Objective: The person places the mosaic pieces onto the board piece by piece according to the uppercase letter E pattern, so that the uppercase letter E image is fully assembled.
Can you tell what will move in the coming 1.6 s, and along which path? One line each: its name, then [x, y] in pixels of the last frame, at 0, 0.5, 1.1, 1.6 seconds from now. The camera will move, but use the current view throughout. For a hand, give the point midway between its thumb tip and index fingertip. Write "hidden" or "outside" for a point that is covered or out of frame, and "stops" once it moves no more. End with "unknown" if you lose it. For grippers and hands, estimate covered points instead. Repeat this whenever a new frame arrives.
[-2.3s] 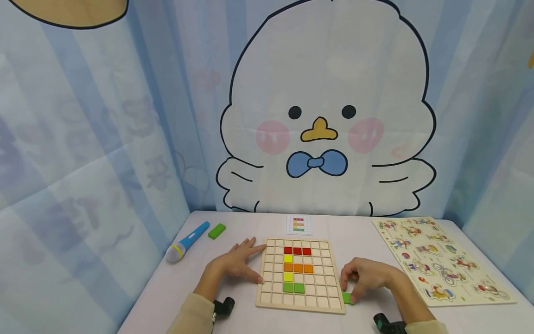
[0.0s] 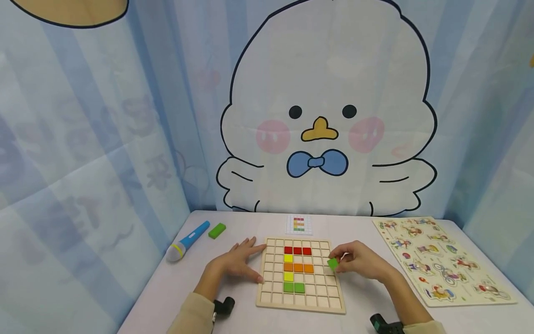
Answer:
small green square mosaic tile: [333, 264] [320, 266] [312, 280] [310, 288]
right hand: [332, 262] [320, 264] [312, 280] [311, 288]

